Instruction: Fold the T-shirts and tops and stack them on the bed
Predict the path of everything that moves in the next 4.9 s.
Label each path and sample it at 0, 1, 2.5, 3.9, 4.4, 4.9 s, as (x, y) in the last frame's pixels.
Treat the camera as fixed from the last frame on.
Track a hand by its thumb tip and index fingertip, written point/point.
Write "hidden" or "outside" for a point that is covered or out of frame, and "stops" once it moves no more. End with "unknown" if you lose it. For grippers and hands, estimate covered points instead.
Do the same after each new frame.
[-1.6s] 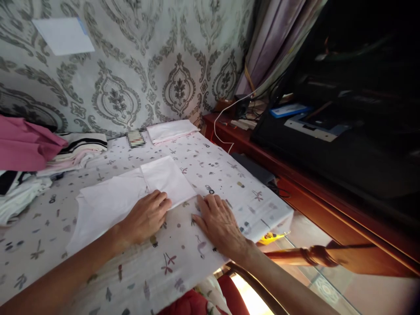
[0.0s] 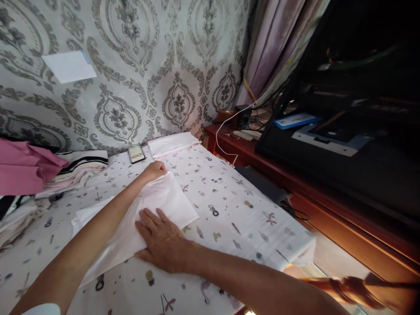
white T-shirt: (138, 210) (138, 209) (140, 218) (103, 228) (105, 228) (99, 235)
left hand: (164, 173)/(163, 174) (169, 170)/(167, 167) (150, 186)/(150, 181) (85, 200)/(90, 199) (78, 212)/(82, 206) (123, 216)/(133, 201)

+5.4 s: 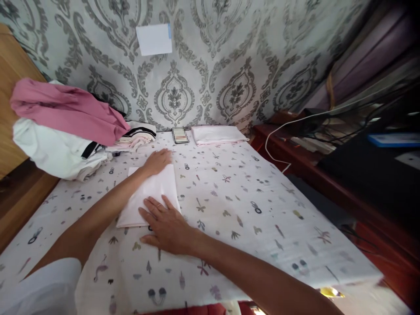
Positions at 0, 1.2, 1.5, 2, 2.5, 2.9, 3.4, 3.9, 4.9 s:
left hand: (170, 158)/(171, 153) (177, 204)/(174, 182) (170, 193)/(173, 181) (166, 214)/(173, 215) (178, 205)/(175, 209) (188, 219)/(176, 212) (166, 205)/(159, 210) (174, 158)/(167, 162) (155, 167)/(149, 169)
right hand: (139, 243)/(139, 212) (168, 164)/(172, 163) (179, 190)/(180, 196) (178, 189)/(167, 184) (167, 185)/(160, 183) (166, 185)/(160, 182) (162, 199)/(157, 189) (155, 215)/(151, 199) (167, 195)/(167, 184)

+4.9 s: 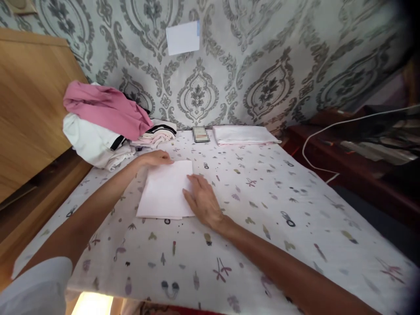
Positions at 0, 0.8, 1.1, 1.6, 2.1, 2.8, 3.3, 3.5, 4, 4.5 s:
white T-shirt: (167, 190) (194, 178) (198, 174) (243, 116) (238, 132) stops
left hand: (174, 162)/(168, 164) (175, 169)/(173, 169) (182, 167)/(182, 164) (228, 125)/(224, 116) (225, 133)/(223, 128) (225, 138)/(221, 131) (239, 132)/(237, 122) (240, 141)/(234, 132) (223, 167)/(222, 158) (166, 131)/(169, 128)
right hand: (185, 191)/(185, 180) (217, 168)/(214, 169) (216, 184)/(214, 172) (262, 123)/(262, 115) (254, 132)/(256, 131) (262, 136)/(259, 133) (246, 127)/(246, 122) (241, 134)/(244, 129) (242, 147)/(241, 140) (205, 173)/(199, 167)

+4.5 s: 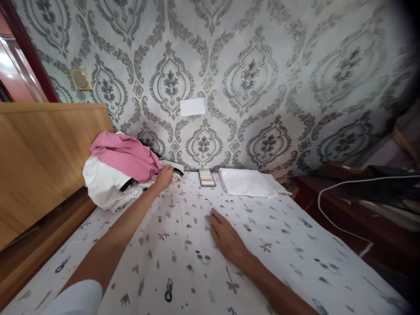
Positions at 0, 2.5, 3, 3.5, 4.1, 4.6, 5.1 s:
white sleeveless top with black stripes: (172, 169) (185, 262) (188, 261) (181, 251) (198, 270) (196, 265) (199, 260)
left hand: (173, 175)/(176, 173) (139, 210)/(133, 214) (163, 252)/(164, 249) (149, 186)/(150, 184) (156, 201)/(155, 202) (165, 192)/(165, 192) (168, 181)/(172, 178)
right hand: (211, 227)/(204, 217) (256, 239)/(249, 230) (250, 273)/(251, 251) (281, 301)/(273, 276) outside (262, 220)/(265, 222) (270, 218)/(269, 213)

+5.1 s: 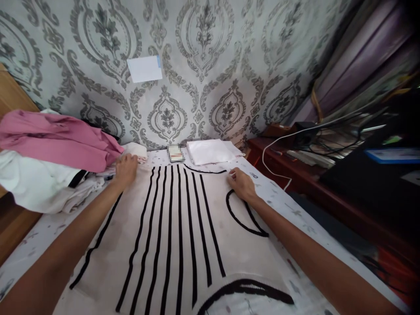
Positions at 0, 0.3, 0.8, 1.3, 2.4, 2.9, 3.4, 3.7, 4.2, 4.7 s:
white sleeveless top with black stripes: (174, 229) (177, 230) (173, 229) (171, 229) (171, 229) (168, 237) (171, 249) (171, 249) (171, 249) (173, 226)
left hand: (132, 164)/(137, 160) (161, 194)/(162, 184) (131, 193)/(129, 184) (147, 188)/(146, 177) (122, 308)/(117, 302) outside (139, 270)/(146, 258) (155, 270)/(162, 241) (117, 223)/(121, 212) (157, 166)/(158, 165)
right hand: (229, 178)/(229, 174) (215, 176)/(211, 172) (184, 164)/(183, 163) (180, 168)/(179, 163) outside/(218, 294) outside (175, 313)/(167, 288) (219, 288)/(213, 255) (254, 229)/(245, 223) (213, 177)/(208, 171)

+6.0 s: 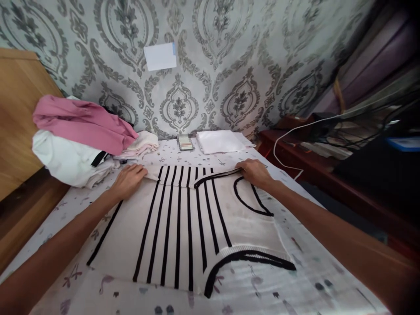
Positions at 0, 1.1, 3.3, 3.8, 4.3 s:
white sleeveless top with black stripes: (182, 220) (171, 221) (181, 221) (179, 201) (183, 202)
left hand: (142, 176)/(146, 178) (127, 178)/(130, 181) (122, 263)/(130, 262) unknown
right hand: (243, 170)/(236, 169) (194, 191)/(190, 188) (282, 251)/(269, 249) (265, 214)/(260, 206) (273, 228)/(265, 214)

